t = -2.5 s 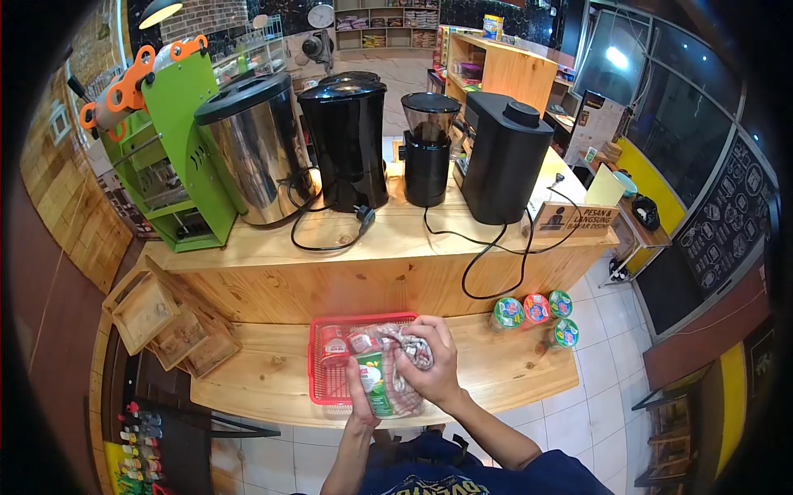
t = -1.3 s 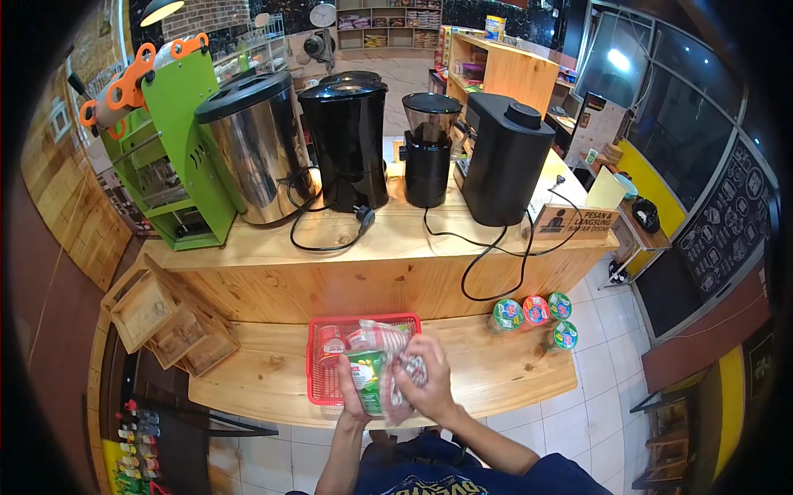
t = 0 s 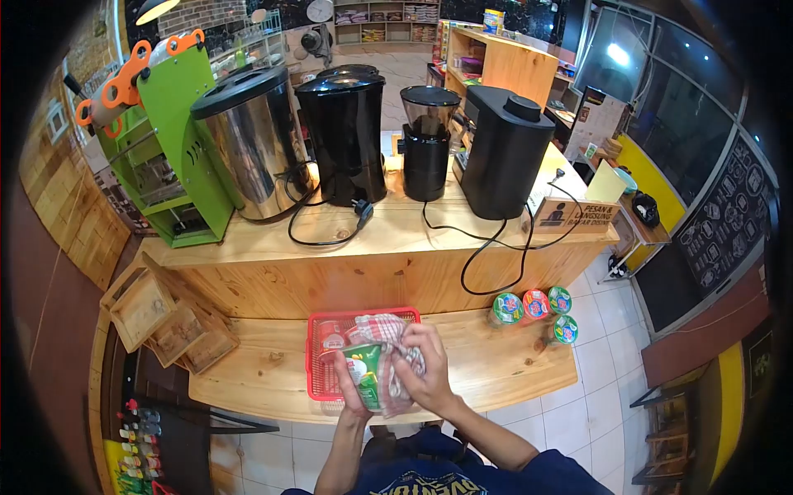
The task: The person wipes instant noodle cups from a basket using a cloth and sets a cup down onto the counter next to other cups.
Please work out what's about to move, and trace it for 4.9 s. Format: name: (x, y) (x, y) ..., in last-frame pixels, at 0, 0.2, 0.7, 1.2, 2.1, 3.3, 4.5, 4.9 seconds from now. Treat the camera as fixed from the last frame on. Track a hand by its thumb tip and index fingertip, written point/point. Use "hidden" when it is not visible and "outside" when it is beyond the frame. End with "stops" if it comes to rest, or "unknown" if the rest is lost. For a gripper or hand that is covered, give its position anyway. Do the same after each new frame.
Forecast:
green instant noodle cup: (367, 377) (373, 380) (375, 380) (371, 376) (367, 376) (365, 373) (344, 365) (355, 373)
red and white checkered cloth: (395, 358) (401, 352) (402, 350) (400, 345) (395, 351) (386, 354) (373, 378) (386, 363)
left hand: (329, 354)/(369, 342) (336, 357)/(377, 342) (339, 353)/(381, 344) (334, 347)/(371, 342) (327, 349)/(368, 340) (337, 349)/(377, 333) (313, 346)/(348, 333) (325, 347)/(357, 336)
right hand: (396, 357)/(405, 344) (399, 348)/(408, 337) (401, 348)/(412, 337) (401, 344)/(411, 335) (394, 352)/(405, 339) (377, 368)/(386, 346) (374, 394)/(380, 378) (385, 374)/(394, 357)

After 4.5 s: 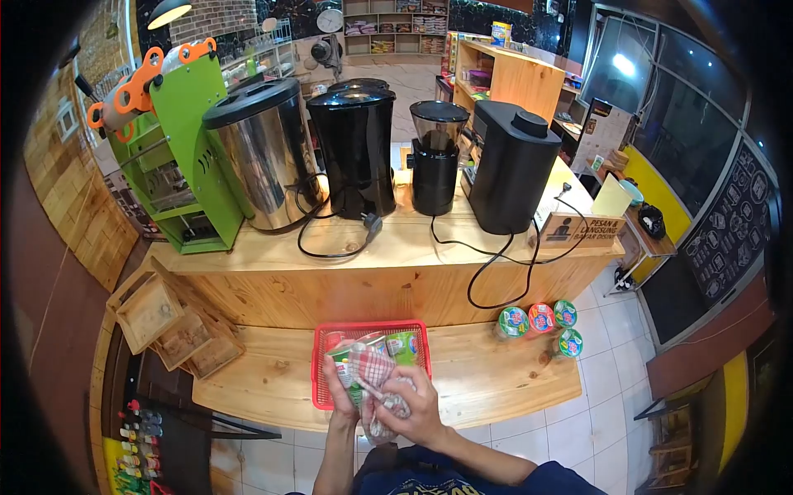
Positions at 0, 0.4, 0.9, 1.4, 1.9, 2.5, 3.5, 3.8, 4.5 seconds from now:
green instant noodle cup: (351, 375) (361, 383) (360, 382) (366, 379) (366, 384) (374, 390) (363, 387) (354, 378) (371, 383)
red and white checkered cloth: (379, 389) (392, 375) (393, 377) (395, 373) (390, 384) (401, 368) (393, 366) (384, 382) (393, 367)
left hand: (321, 356)/(355, 344) (332, 358)/(364, 347) (329, 359)/(369, 347) (335, 352)/(371, 340) (349, 367)/(388, 357) (339, 360)/(384, 345) (328, 357)/(375, 345) (320, 355)/(363, 340) (352, 355)/(376, 347)
right hand: (379, 405)/(385, 389) (391, 386)/(400, 369) (392, 389)/(400, 372) (395, 385)/(403, 371) (387, 402)/(393, 384) (398, 365)/(409, 347) (390, 375)/(400, 356) (383, 400)/(392, 383) (390, 370)/(400, 352)

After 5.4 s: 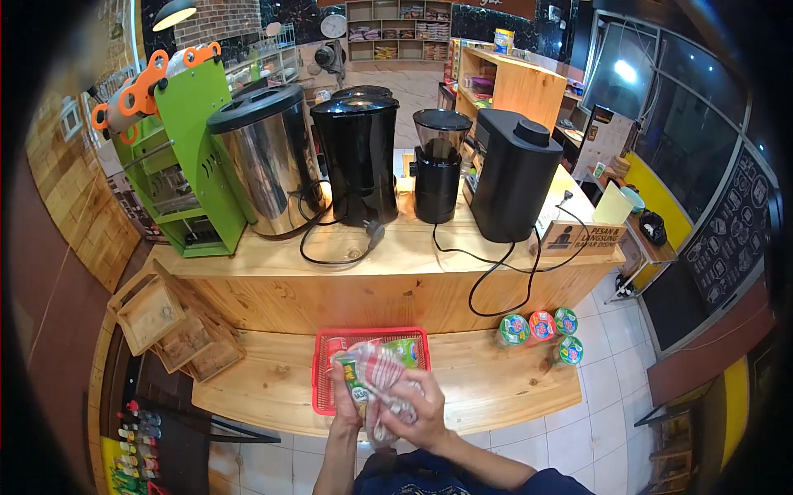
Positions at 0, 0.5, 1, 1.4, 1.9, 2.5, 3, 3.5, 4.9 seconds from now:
right hand: (384, 408)/(392, 391) (384, 406)/(394, 387) (385, 410)/(392, 392) (386, 403)/(394, 386) (391, 397)/(400, 380) (381, 410)/(389, 390) (388, 405)/(397, 388) (389, 400)/(399, 384) (380, 386)/(387, 368)

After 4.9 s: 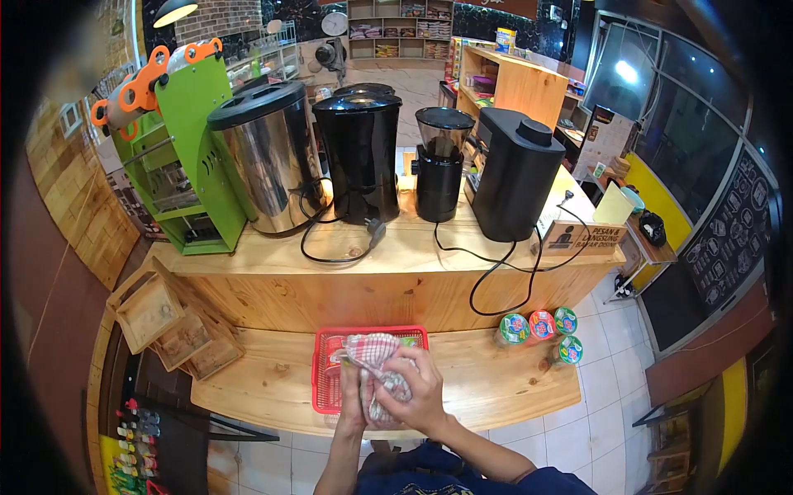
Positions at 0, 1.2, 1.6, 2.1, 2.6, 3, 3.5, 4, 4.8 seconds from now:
green instant noodle cup: (361, 385) (358, 382) (362, 385) (364, 387) (371, 393) (384, 397) (383, 394) (382, 395) (360, 393)
red and white checkered cloth: (384, 375) (388, 387) (394, 380) (395, 382) (401, 381) (415, 374) (413, 374) (410, 373) (388, 398)
left hand: (345, 363)/(358, 349) (337, 364)/(360, 346) (336, 368)/(374, 352) (339, 371)/(375, 352) (352, 373)/(377, 352) (361, 377)/(393, 360) (357, 373)/(396, 361) (362, 374)/(396, 360) (343, 368)/(376, 361)
right hand: (381, 386)/(389, 367) (386, 402)/(397, 386) (392, 394)/(402, 378) (389, 394)/(402, 375) (400, 382)/(412, 367) (411, 363)/(424, 346) (411, 365)/(424, 347) (405, 368)/(417, 349) (386, 414)/(394, 395)

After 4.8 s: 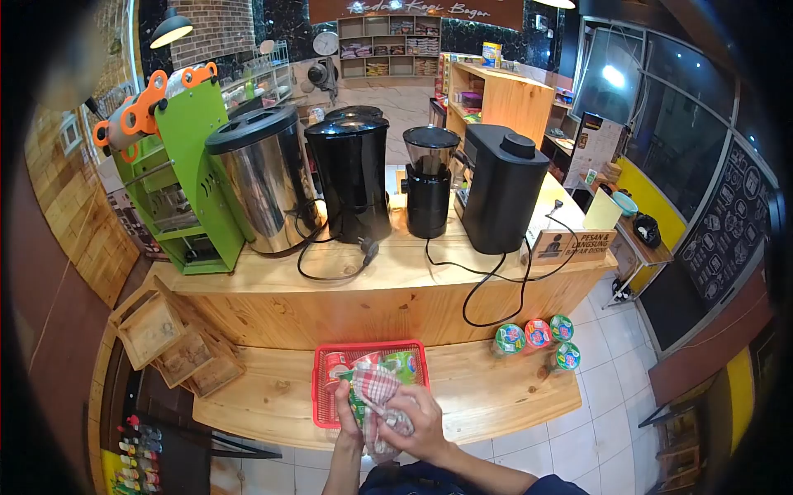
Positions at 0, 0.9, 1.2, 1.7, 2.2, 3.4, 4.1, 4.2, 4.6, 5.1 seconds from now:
green instant noodle cup: (358, 403) (356, 396) (371, 411) (368, 404) (374, 405) (361, 395) (359, 401) (373, 406) (358, 401) (358, 398)
red and white checkered cloth: (384, 407) (388, 399) (399, 390) (384, 393) (399, 388) (389, 396) (386, 401) (397, 384) (386, 403) (384, 397)
left hand: (341, 380)/(373, 373) (334, 382)/(370, 365) (348, 393)/(383, 374) (348, 383)/(371, 369) (357, 380)/(391, 366) (342, 378)/(376, 367) (341, 380)/(373, 368) (355, 386)/(387, 371) (339, 382)/(374, 366) (342, 383)/(366, 369)
right hand: (383, 423)/(390, 404) (384, 413)/(394, 394) (396, 383)/(407, 368) (379, 395)/(389, 377) (393, 386)/(403, 367) (387, 414)/(395, 397) (386, 414)/(394, 398) (397, 390)/(407, 373) (383, 417)/(392, 400) (382, 413)/(391, 394)

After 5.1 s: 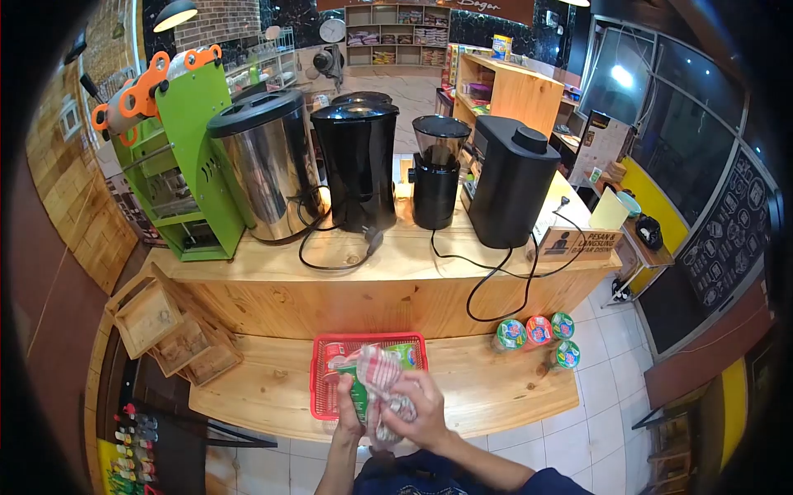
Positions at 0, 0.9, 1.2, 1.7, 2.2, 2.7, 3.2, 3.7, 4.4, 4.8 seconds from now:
left hand: (343, 376)/(367, 363) (341, 375)/(370, 362) (352, 381)/(385, 370) (356, 378)/(379, 366) (347, 376)/(377, 365) (345, 367)/(372, 355) (338, 369)/(368, 354) (337, 367)/(373, 358) (363, 377)/(385, 365) (359, 377)/(384, 362)
right hand: (384, 409)/(394, 390) (383, 406)/(392, 388) (397, 387)/(409, 371) (394, 398)/(406, 381) (393, 411)/(401, 392) (391, 413)/(401, 399) (390, 413)/(400, 397) (389, 411)/(399, 395) (389, 381)/(400, 362) (393, 391)/(403, 372)

